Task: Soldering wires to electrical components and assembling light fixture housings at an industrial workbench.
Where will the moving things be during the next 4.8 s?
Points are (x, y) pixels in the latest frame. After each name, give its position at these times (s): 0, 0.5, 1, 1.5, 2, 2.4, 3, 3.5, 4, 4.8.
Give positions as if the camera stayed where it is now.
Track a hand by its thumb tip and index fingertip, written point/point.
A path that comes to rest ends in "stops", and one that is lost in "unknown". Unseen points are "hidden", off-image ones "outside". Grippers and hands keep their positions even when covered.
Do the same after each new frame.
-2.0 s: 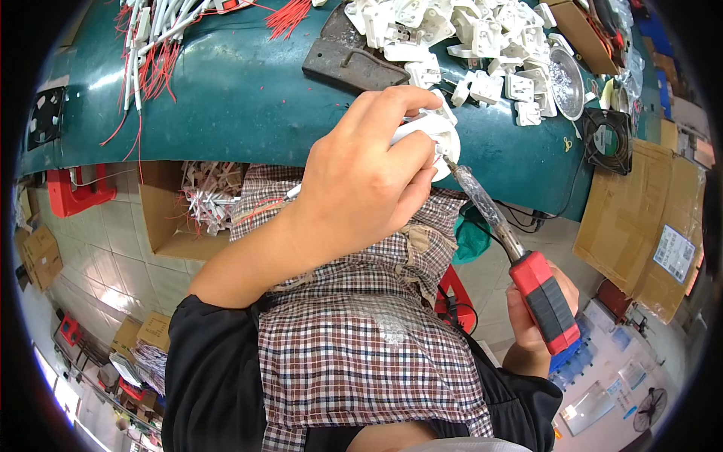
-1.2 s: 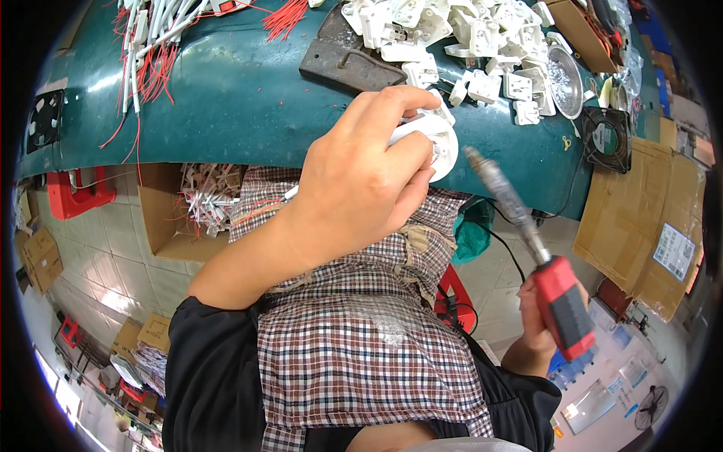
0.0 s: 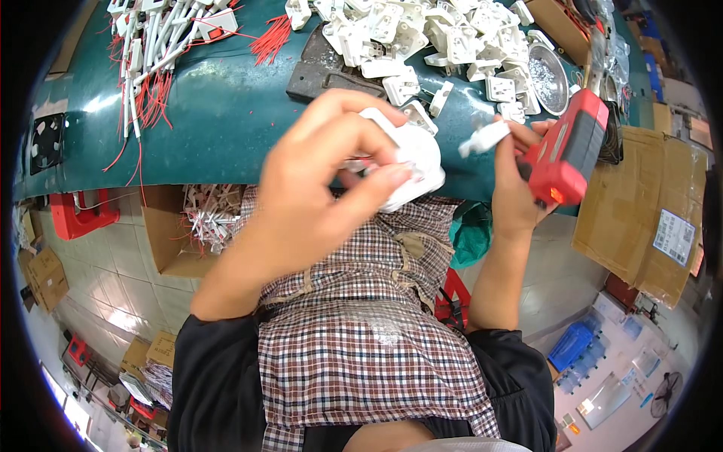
red soldering gun: (568, 145) (406, 151) (386, 133) (415, 157) (453, 164) (576, 203) (569, 166) (566, 170) (526, 177) (469, 176)
white switch housing with red wires: (382, 127) (194, 214) hidden hidden hidden hidden hidden hidden hidden hidden
white square plug base: (487, 138) hidden hidden hidden (413, 164) (417, 169) stops
white switch housing with red wires: hidden hidden hidden (143, 51) (141, 35) (375, 62) (433, 143) (423, 148) (375, 176) (369, 156)
left hand: (394, 177)/(376, 170) (184, 213)/(172, 212) (139, 72)/(134, 71) (141, 83)/(120, 84) (139, 71)/(133, 63) (320, 112)/(308, 93) (394, 172)/(382, 162) (416, 180)/(423, 128) (403, 197)/(394, 164) (387, 163)/(376, 144)
right hand: (495, 133)/(539, 122) (440, 146)/(439, 113) (427, 140)/(419, 111) (418, 173)/(432, 133) (410, 183)/(450, 142) (462, 174)/(511, 144) (458, 158)/(505, 130) (454, 177)/(507, 136) (423, 203)/(465, 155) (411, 194)/(462, 150)

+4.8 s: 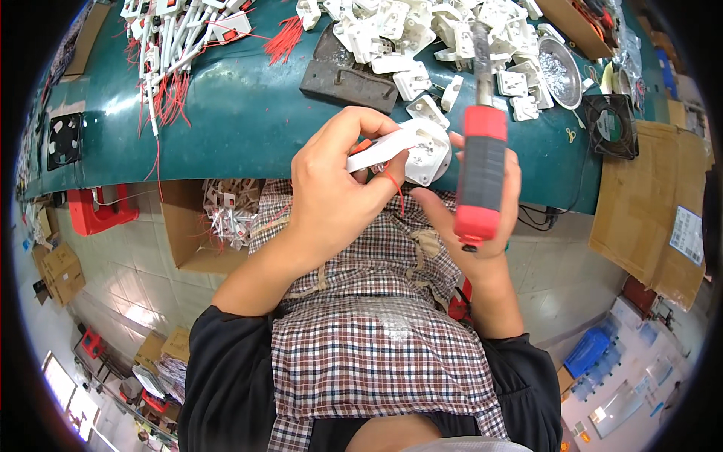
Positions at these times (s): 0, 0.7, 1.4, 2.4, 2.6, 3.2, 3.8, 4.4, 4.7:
red soldering gun: (481, 169) (528, 286) (520, 282) (525, 287) (521, 284) (552, 288) (493, 230) (528, 188) (523, 186)
white switch housing with red wires: (382, 150) (393, 152) (395, 148) (396, 145) (396, 145) (395, 144) (394, 145) (390, 127) (386, 122)
left hand: (399, 157)/(388, 137) (402, 158)/(395, 136) (408, 147)/(399, 134) (410, 148)/(404, 135) (408, 148)/(402, 135) (410, 149)/(404, 136) (411, 154)/(400, 136) (391, 143)/(407, 107) (405, 160)/(414, 151)
right hand: (424, 188)/(473, 143) (475, 293)/(487, 275) (475, 284)/(489, 267) (479, 285)/(494, 269) (477, 281)/(493, 266) (489, 284)/(500, 274) (397, 220)/(428, 203) (442, 180)/(483, 158) (433, 182)/(476, 155)

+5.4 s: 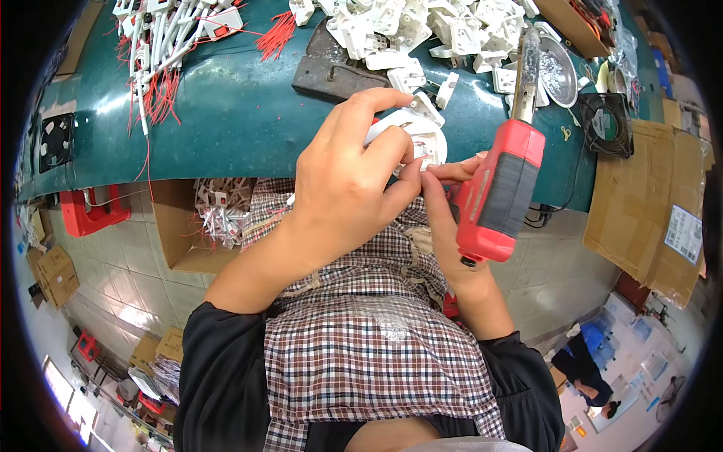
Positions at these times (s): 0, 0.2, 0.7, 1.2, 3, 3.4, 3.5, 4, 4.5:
red soldering gun: (502, 188) (558, 228) (553, 295) (538, 284) (553, 283) (553, 283) (576, 292) (562, 120) (522, 125)
white switch housing with red wires: (390, 123) (393, 127) (399, 125) (402, 126) (411, 122) (412, 122) (410, 120) (403, 123) (402, 123)
white square plug base: (517, 105) (517, 105) (517, 105) (517, 105) (517, 105) (517, 105) (517, 105) (517, 105) (497, 113)
right hand: (416, 186)/(467, 161) (476, 216)/(515, 184) (503, 297)/(512, 281) (497, 286)/(510, 274) (511, 288)/(523, 275) (512, 287)/(524, 280) (527, 288)/(536, 279) (532, 124)/(570, 121) (491, 133)/(531, 120)

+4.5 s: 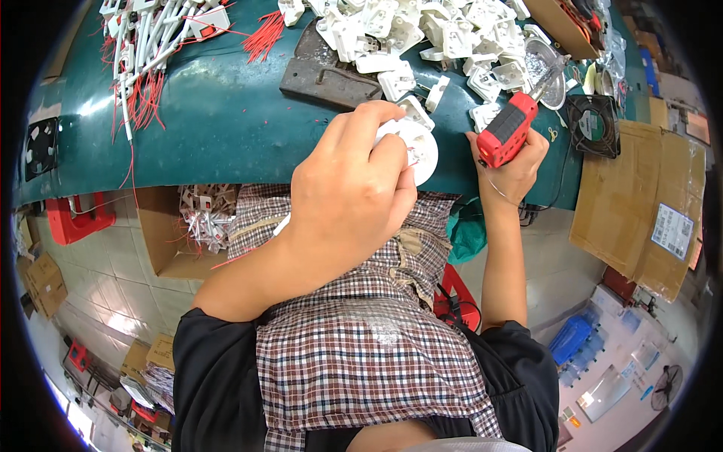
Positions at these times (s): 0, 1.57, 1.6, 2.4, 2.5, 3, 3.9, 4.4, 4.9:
red soldering gun: (508, 128) (573, 209) (571, 203) (498, 150) (505, 142) (485, 139) (509, 130) (518, 125) (500, 128)
white square plug base: (485, 116) (462, 205) (453, 201) (405, 169) (405, 171) (414, 140) (409, 166) (418, 159) (412, 162)
left hand: (400, 171)/(390, 170) (439, 212)/(462, 183) (437, 214)/(455, 182) (397, 181)/(378, 163) (400, 184)/(382, 167) (186, 80)/(186, 77) (414, 188)/(401, 154) (422, 190)/(403, 155) (418, 198)/(397, 173)
right hand: (478, 135)/(518, 123) (455, 215)/(510, 165) (456, 213)/(510, 163) (422, 163)/(468, 128) (428, 162)/(471, 128) (443, 147)/(476, 114) (427, 157)/(469, 121) (436, 148)/(476, 113) (432, 150)/(468, 117)

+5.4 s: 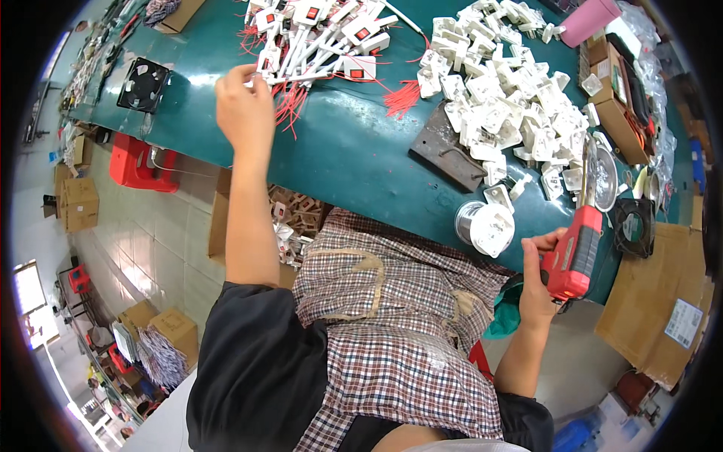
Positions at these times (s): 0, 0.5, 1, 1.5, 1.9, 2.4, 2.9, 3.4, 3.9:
red soldering gun: (576, 251) (574, 254) (573, 260) (580, 277) (583, 281) (551, 245) (570, 261) (567, 256) (575, 256)
white switch housing with red wires: (269, 60) (265, 64) (336, 86) (327, 70) (459, 177) (491, 217) (490, 223) (462, 224) (472, 232)
left hand: (264, 75)/(257, 69) (267, 94)/(251, 74) (315, 123)/(301, 89) (329, 84)/(321, 74) (472, 213)/(458, 159) (470, 255)/(493, 194) (473, 260)/(485, 207) (482, 243)/(469, 217) (478, 248)/(484, 221)
right hand: (523, 246)/(553, 228) (522, 251)/(550, 233) (522, 255)/(549, 241) (524, 270)/(552, 254) (507, 270)/(548, 244) (484, 237)/(531, 219) (493, 247)/(538, 226) (492, 253)/(532, 229) (498, 254)/(539, 228)

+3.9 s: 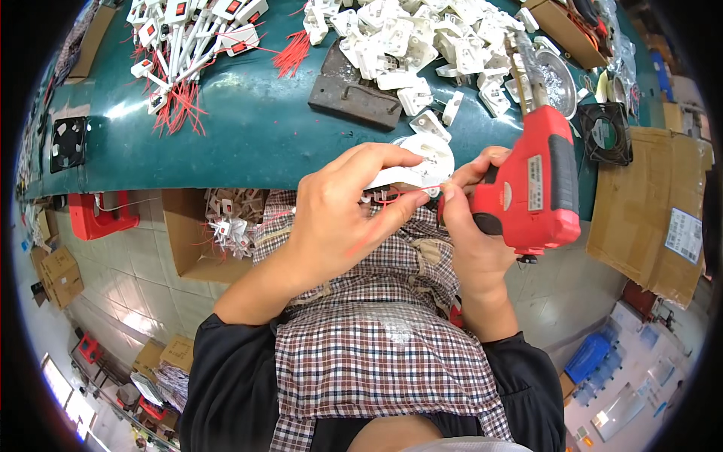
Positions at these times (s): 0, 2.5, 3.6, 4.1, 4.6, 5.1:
red soldering gun: (538, 179) (523, 287) (524, 289) (524, 290) (523, 288) (590, 275)
left hand: (412, 193)/(409, 160) (409, 174)/(398, 167) (409, 175)/(396, 167) (411, 169)/(396, 163) (409, 168)/(396, 162) (404, 174)/(394, 163)
right hand: (440, 195)/(481, 154) (474, 291)/(483, 281) (474, 292)/(486, 281) (475, 291)/(485, 282) (473, 291)/(483, 281) (548, 258)/(551, 253)

